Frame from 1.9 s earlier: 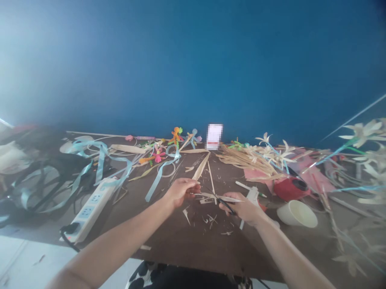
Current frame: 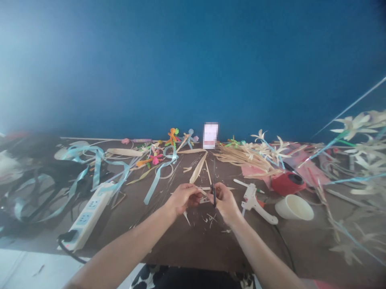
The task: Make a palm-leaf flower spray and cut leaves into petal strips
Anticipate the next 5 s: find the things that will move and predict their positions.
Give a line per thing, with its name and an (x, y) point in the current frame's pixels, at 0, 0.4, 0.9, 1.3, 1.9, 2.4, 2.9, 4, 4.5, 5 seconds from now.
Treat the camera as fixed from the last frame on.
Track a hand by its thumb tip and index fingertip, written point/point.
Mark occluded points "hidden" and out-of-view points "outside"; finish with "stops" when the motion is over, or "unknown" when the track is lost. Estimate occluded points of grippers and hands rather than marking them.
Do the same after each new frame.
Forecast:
black-handled scissors: (214, 195) (218, 197) (214, 204) (214, 206) stops
small pale palm-leaf strip: (204, 193) (206, 190) (198, 189) (197, 186) (197, 186) (198, 186) (198, 187) (198, 188) (198, 189) (199, 191)
right hand: (207, 195)/(214, 193) (212, 194)/(219, 194) (211, 208)/(217, 207) (217, 219)/(224, 218) (218, 219)/(226, 219) stops

